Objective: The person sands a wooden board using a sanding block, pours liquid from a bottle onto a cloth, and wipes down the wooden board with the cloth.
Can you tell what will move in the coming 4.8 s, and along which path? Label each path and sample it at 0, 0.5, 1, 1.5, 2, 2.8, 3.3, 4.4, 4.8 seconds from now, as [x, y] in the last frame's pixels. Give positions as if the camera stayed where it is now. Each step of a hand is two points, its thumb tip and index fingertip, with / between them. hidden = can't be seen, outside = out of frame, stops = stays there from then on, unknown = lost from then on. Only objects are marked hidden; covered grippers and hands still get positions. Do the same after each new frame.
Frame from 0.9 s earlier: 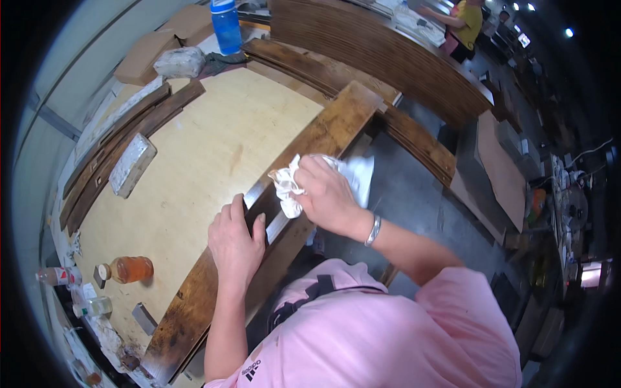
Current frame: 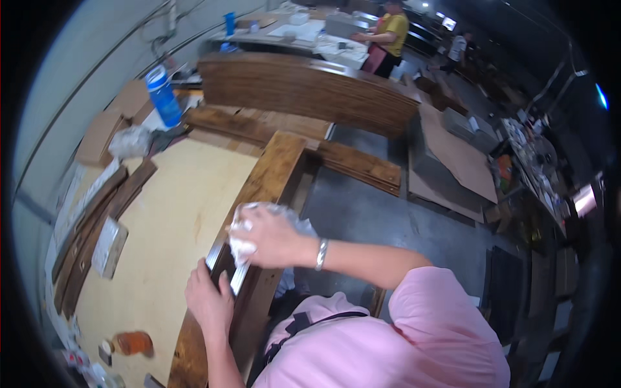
stained white cloth: [243, 235] [246, 228] [263, 218] [261, 221] [261, 220] [261, 219] [254, 243] [241, 276] [243, 269]
left hand: [221, 275]/[201, 259] [218, 272]/[200, 256] [226, 269]/[207, 255] [225, 271]/[206, 255] [227, 270]/[206, 256] [227, 270]/[206, 256] [228, 271]/[208, 257] [204, 314]/[201, 301] outside
right hand: [243, 254]/[238, 234] [243, 247]/[238, 215] [259, 224]/[253, 207] [263, 233]/[256, 208] [263, 232]/[255, 206] [264, 231]/[254, 206] [265, 244]/[254, 231] [215, 243]/[210, 252] [218, 241]/[214, 245]

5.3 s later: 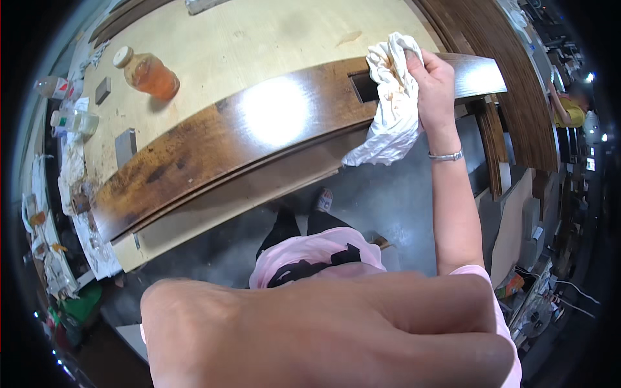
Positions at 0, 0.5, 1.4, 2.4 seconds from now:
stained white cloth: [392, 100] [387, 103] [212, 143] [146, 167]
left hand: outside/[304, 381] [440, 249]/[431, 236] [136, 160]/[143, 134] [112, 183]/[123, 152]
right hand: [401, 49]/[387, 49] [401, 46]/[382, 44] [322, 133]/[307, 104] [177, 80]/[171, 49]

